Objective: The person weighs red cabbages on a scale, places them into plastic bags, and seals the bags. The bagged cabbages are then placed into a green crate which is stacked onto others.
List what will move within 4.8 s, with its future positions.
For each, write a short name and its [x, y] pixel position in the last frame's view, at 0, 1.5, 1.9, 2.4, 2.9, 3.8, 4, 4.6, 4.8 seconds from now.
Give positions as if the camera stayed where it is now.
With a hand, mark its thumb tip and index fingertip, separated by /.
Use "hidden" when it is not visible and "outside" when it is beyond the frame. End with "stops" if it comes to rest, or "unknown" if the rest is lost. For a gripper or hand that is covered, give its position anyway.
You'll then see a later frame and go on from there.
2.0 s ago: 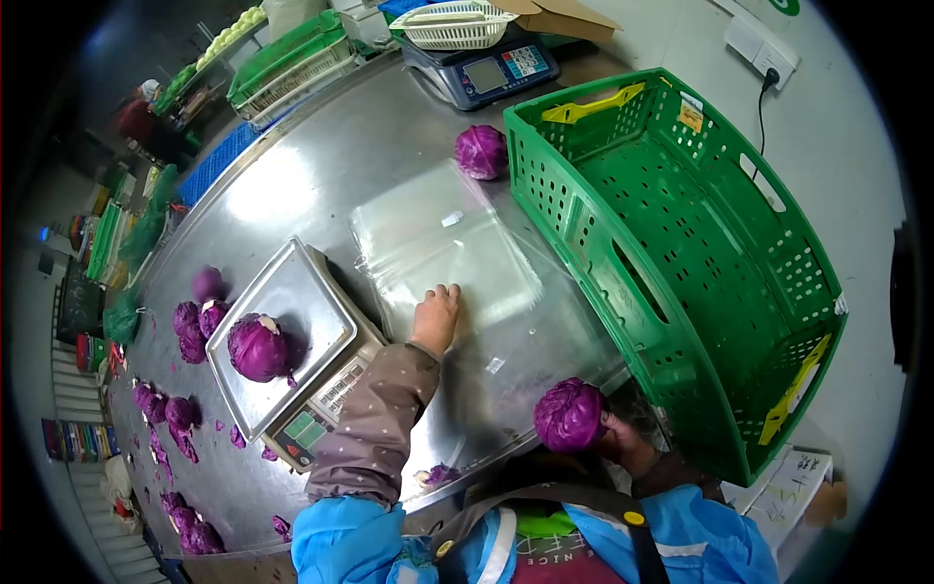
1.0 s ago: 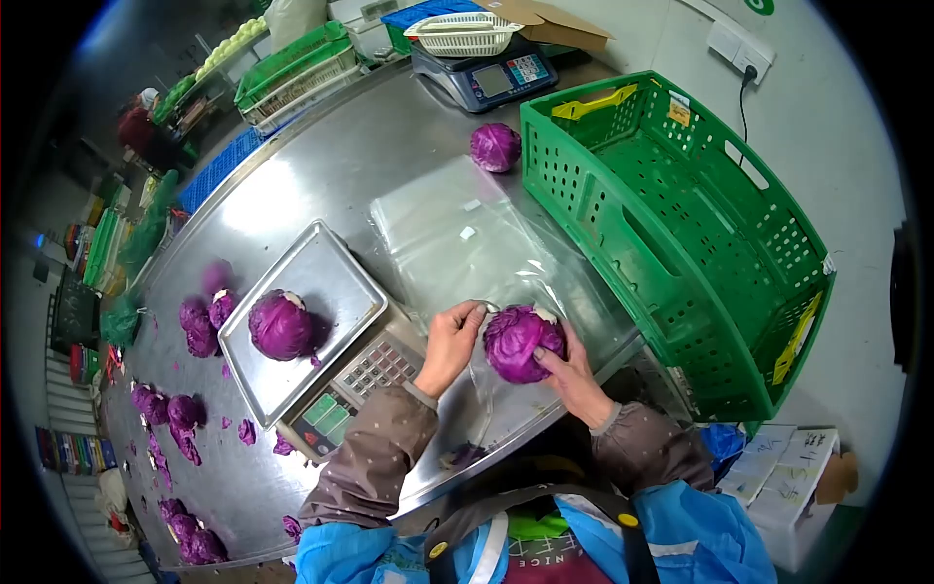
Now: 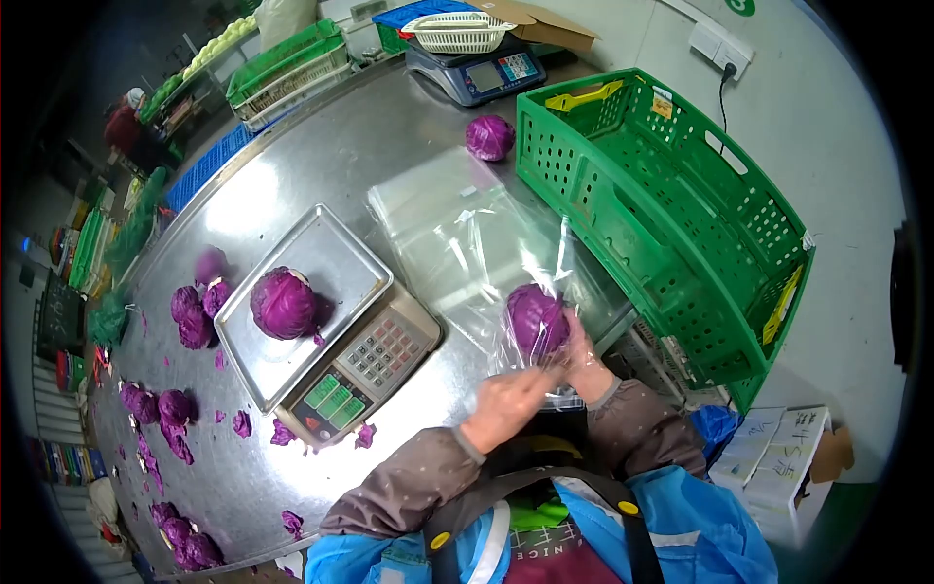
red cabbage: [536, 320] hidden [536, 292] stops
red cabbage: [283, 302] [280, 308] [320, 289] [547, 388] [546, 345] [522, 347] stops
clear plastic bag: [518, 299] [496, 363] [511, 290] [525, 312] [539, 308] [526, 336] [515, 333] [529, 338] [530, 335]
left hand: [533, 389]/[558, 366] [518, 391]/[515, 389] [508, 394]/[509, 387] [507, 357]/[491, 377] [540, 381]/[523, 397] [517, 417]/[521, 437] [503, 409]/[510, 432] [505, 385]/[518, 395] [505, 387]/[515, 400]
right hand: [562, 303]/[536, 305] [302, 314]/[254, 310] [312, 279]/[323, 254] [573, 374]/[558, 357] [578, 329]/[554, 331] [529, 364]/[545, 318] [521, 373]/[527, 327] [616, 369]/[618, 352] [590, 349]/[589, 348]

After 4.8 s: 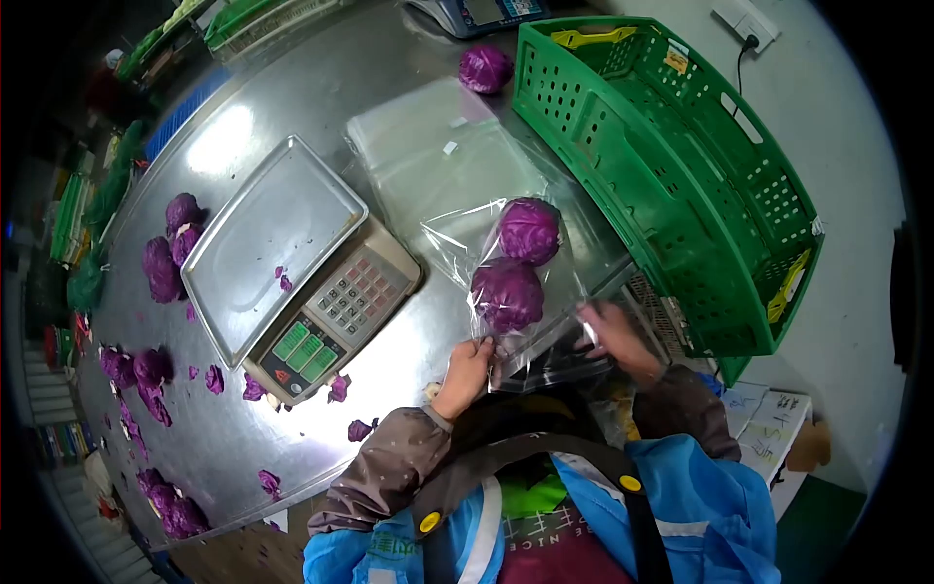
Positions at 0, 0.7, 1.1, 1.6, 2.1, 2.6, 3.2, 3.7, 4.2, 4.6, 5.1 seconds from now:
red cabbage: [528, 231] [544, 227] [512, 214] [512, 214] [512, 214] [512, 214] [512, 214] [512, 214] [527, 208] [534, 203] [500, 305]
red cabbage: [506, 293] [496, 227] [482, 273] [482, 273] [482, 273] [482, 273] [482, 273] [482, 273] [515, 268] [524, 258] [447, 271]
clear plastic bag: [521, 282] [518, 239] [506, 262] [502, 283] [497, 287] [498, 274] [486, 260] [500, 252] [518, 243] [524, 238] [471, 285]
left hand: [491, 338]/[501, 353] [444, 233]/[456, 245] [467, 322]/[476, 338] [466, 373]/[480, 381] [458, 370]/[474, 378] [408, 350]/[395, 318] [430, 324]/[462, 321] [470, 305]/[477, 313] [489, 300]/[499, 305] [492, 285]/[500, 283] [403, 293]/[402, 271]
right hand: [588, 303]/[585, 302] [603, 180]/[601, 193] [574, 270]/[575, 287] [499, 380]/[495, 364] [483, 404]/[480, 395] [650, 363]/[640, 323] [547, 287]/[553, 289] [525, 224]/[535, 225] [540, 213]/[540, 182] [546, 196]/[548, 179] [515, 270]/[519, 268]

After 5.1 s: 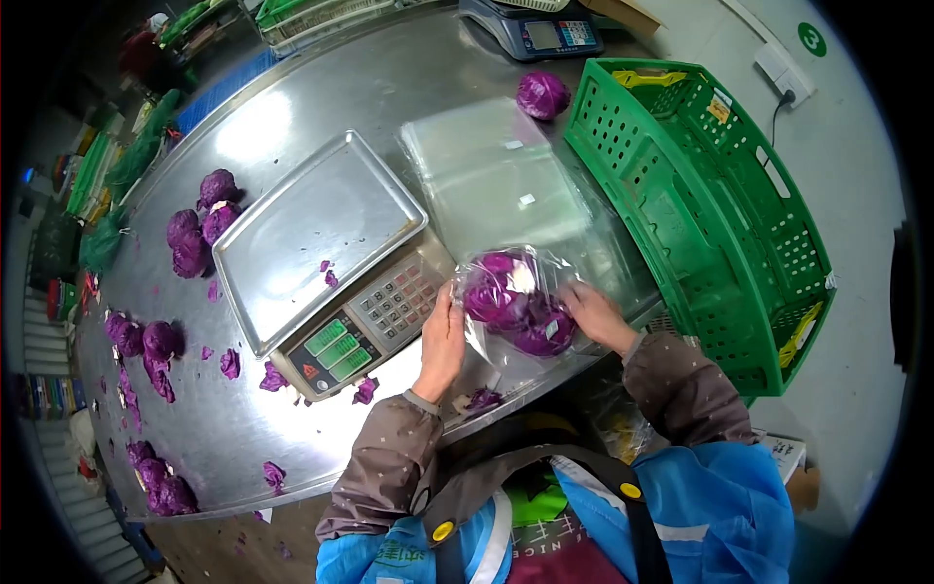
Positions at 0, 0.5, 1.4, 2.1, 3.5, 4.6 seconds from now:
red cabbage: [541, 327] [541, 307] [744, 118] [697, 144] hidden hidden
red cabbage: [499, 289] [506, 252] [746, 63] [687, 104] stops
clear plastic bag: [518, 305] [520, 278] [729, 94] [684, 128] [689, 118] [689, 118]
red cabbage: [190, 258] [190, 258] [190, 258] [190, 258] [190, 258] [308, 247]
left hand: [456, 305]/[455, 283] [467, 265]/[460, 246] [737, 121]/[750, 81] [578, 138]/[553, 113] [192, 277]/[177, 278] [232, 224]/[203, 209]
right hand: [560, 295]/[561, 294] [531, 293]/[520, 265] [753, 115]/[732, 97] [706, 116]/[709, 118] [521, 244]/[518, 224] [272, 236]/[288, 215]

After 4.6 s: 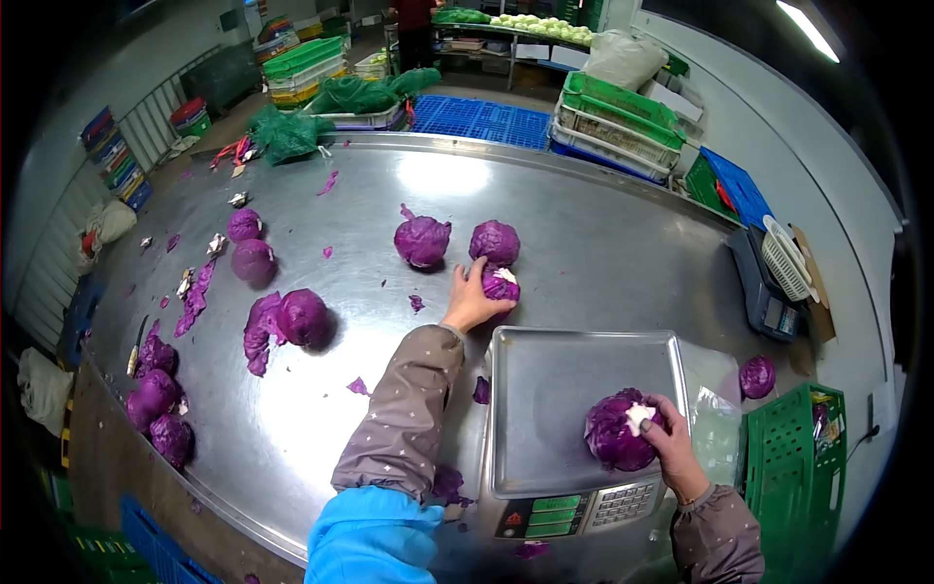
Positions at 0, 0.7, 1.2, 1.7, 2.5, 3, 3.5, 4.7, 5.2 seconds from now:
red cabbage: [623, 431] [643, 420] stops
red cabbage: [498, 288] [487, 334] [740, 523] [720, 575] outside [712, 552] [690, 554] [705, 508] [705, 508]
clear plastic bag: hidden hidden hidden [705, 472] [709, 463] [732, 505] [740, 523] [744, 537] [692, 564]
left hand: [508, 305]/[481, 255] [462, 350]/[474, 303] [729, 520]/[730, 483] [677, 531]/[685, 525] [682, 506]/[690, 498] [716, 523]/[711, 527] [715, 568]/[721, 562] [757, 520]/[763, 514] [696, 566]/[704, 554]
right hand: [643, 423]/[641, 400] [702, 452]/[705, 421] [783, 524]/[759, 495] [738, 583]/[732, 564] outside/[718, 573] [742, 559]/[733, 537] [722, 552]/[719, 533] [773, 539]/[780, 534] [638, 446]/[660, 382]

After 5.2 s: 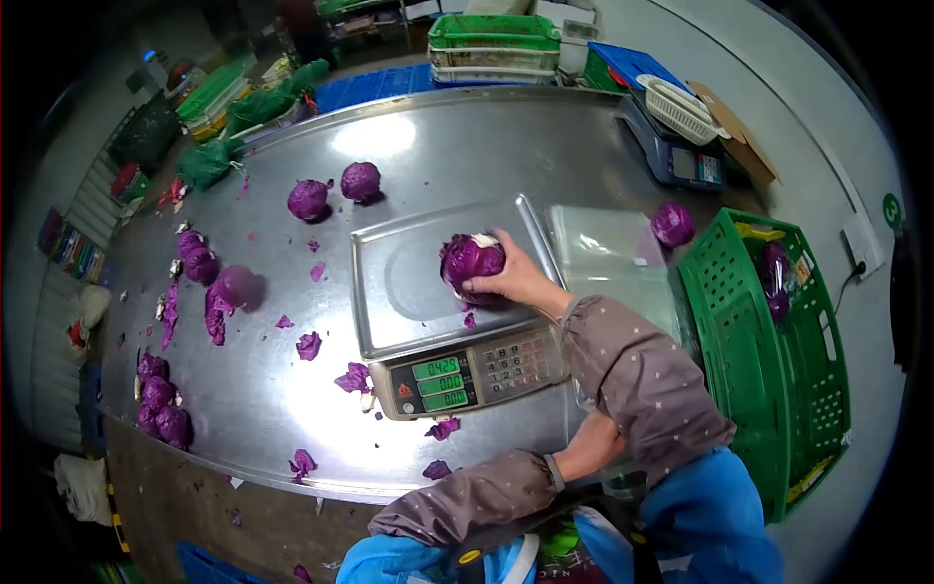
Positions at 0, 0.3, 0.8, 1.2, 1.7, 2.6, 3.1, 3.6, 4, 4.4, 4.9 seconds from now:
red cabbage: [473, 267] [560, 291] [662, 424] [671, 433] [662, 441] [647, 455] [630, 438] [622, 410] [613, 399] [602, 407] [602, 407]
clear plastic bag: [613, 423] [625, 425] [649, 384] [656, 387] [656, 393] [657, 400] [629, 404] [625, 394] [623, 392] [621, 407] [618, 410]
left hand: [625, 428]/[632, 412] [638, 399]/[636, 397] [668, 372]/[670, 376] [668, 379]/[667, 376] [674, 395]/[672, 386] [683, 437]/[687, 427] [600, 447]/[607, 417] [590, 459]/[589, 454] [596, 454]/[589, 453] [564, 470]/[570, 481] [567, 471]/[574, 482]
right hand: [468, 288]/[489, 231] [602, 283]/[566, 250] [695, 436]/[681, 405] [709, 444]/[694, 416] [663, 460]/[682, 419] [653, 447]/[666, 426] [657, 439]/[636, 434] [637, 412]/[646, 397] [604, 420]/[641, 389] [580, 485]/[586, 472] [593, 519]/[593, 511]

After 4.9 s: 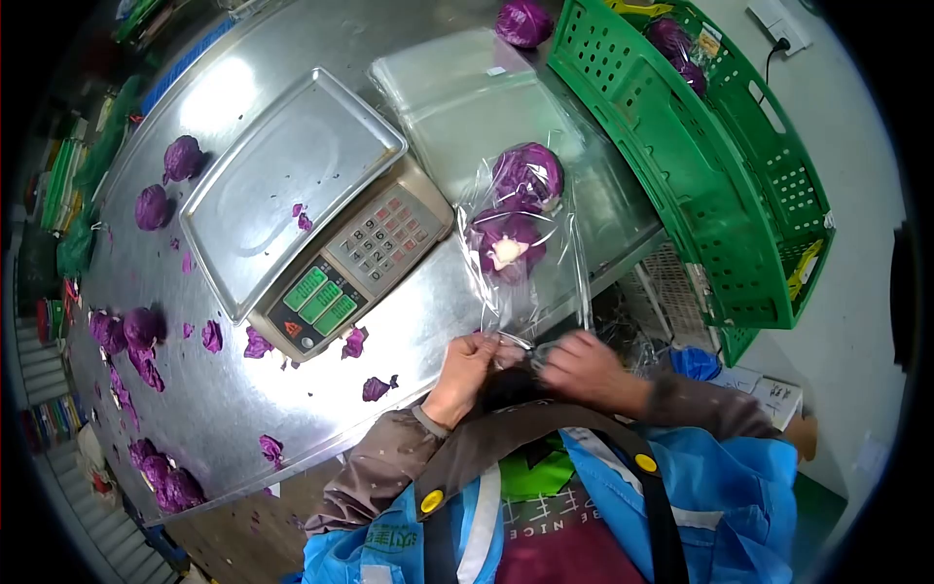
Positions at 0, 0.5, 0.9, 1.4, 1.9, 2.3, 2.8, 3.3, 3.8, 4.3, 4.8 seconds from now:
red cabbage: [505, 244] [505, 244] [502, 216] [439, 314] [437, 351] [436, 342] [467, 259] outside [666, 35] [651, 25] [651, 25]
red cabbage: [528, 177] [528, 177] [569, 230] [504, 284] [493, 291] [489, 293] [514, 191] [706, 53] [653, 81] [681, 73] hidden
clear plastic bag: [525, 241] [526, 235] [534, 204] [465, 304] [460, 325] [459, 315] [501, 206] [712, 13] [664, 51] [665, 36] [665, 36]
left hand: [497, 336]/[513, 345] [480, 325]/[508, 301] [353, 213]/[412, 189] [367, 312]/[400, 333] [397, 337]/[419, 364] [460, 382]/[435, 320] [390, 260]/[403, 244] outside [517, 73]/[499, 75] [316, 217]/[320, 195] [160, 234]/[132, 240]
right hand: [556, 382]/[551, 372] [619, 294]/[599, 278] [676, 133]/[651, 141] [572, 250]/[557, 272] [504, 256]/[518, 256] [506, 267]/[486, 250] [570, 227]/[521, 128] [741, 58]/[709, 47] [673, 78]/[670, 90] [697, 65]/[703, 66] [333, 34]/[346, 28]

